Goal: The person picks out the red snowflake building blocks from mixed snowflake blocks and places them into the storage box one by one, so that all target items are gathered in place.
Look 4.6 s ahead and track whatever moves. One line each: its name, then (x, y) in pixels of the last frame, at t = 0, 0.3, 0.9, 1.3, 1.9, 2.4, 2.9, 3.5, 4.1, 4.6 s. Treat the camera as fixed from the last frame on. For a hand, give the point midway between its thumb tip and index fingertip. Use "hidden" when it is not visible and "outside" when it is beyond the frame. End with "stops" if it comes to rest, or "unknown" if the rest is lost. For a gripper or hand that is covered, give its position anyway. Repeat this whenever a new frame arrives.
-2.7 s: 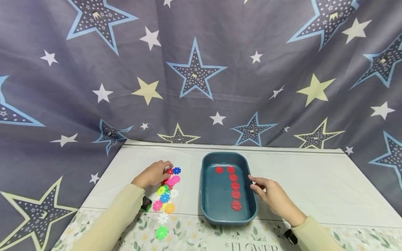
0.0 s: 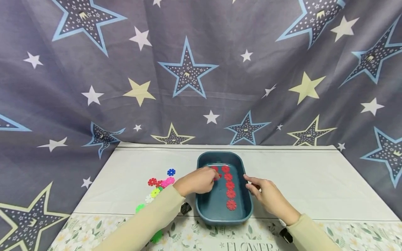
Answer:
red snowflake block: (152, 182) (152, 182) (152, 182) (152, 182) (152, 182) (152, 182) (153, 180) (179, 166) (204, 175) (211, 187)
left hand: (213, 179) (213, 179) (214, 181) (212, 174) (158, 176) (148, 182) (150, 178) (174, 170) (199, 181) (206, 187)

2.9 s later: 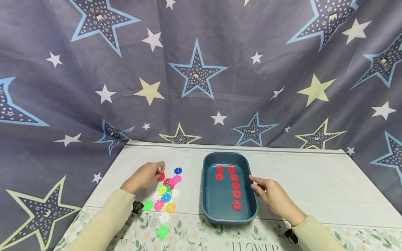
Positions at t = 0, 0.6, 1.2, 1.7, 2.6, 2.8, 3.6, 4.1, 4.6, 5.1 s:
red snowflake block: (161, 176) (186, 164) (210, 173) (217, 186) (224, 185) stops
left hand: (157, 174) (181, 168) (206, 179) (213, 186) (219, 186) (219, 185) (176, 176) (163, 187) stops

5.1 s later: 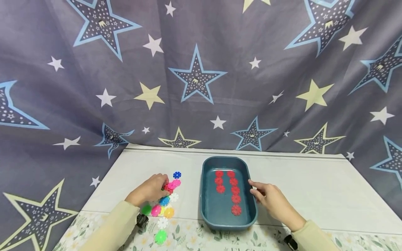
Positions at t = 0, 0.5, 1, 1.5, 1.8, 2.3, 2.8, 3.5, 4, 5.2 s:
red snowflake block: (169, 190) (169, 188) (167, 183) (175, 180) (199, 180) (220, 202) (223, 203) (221, 198) stops
left hand: (165, 189) (164, 187) (161, 183) (172, 179) (193, 183) (215, 203) (213, 205) (210, 190) (162, 179) (163, 180)

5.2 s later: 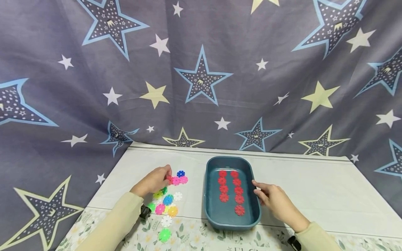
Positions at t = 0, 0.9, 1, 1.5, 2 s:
red snowflake block: (171, 180) (201, 184) (201, 184) (199, 185) (227, 208)
left hand: (167, 179) (196, 182) (200, 186) (192, 182) (220, 206)

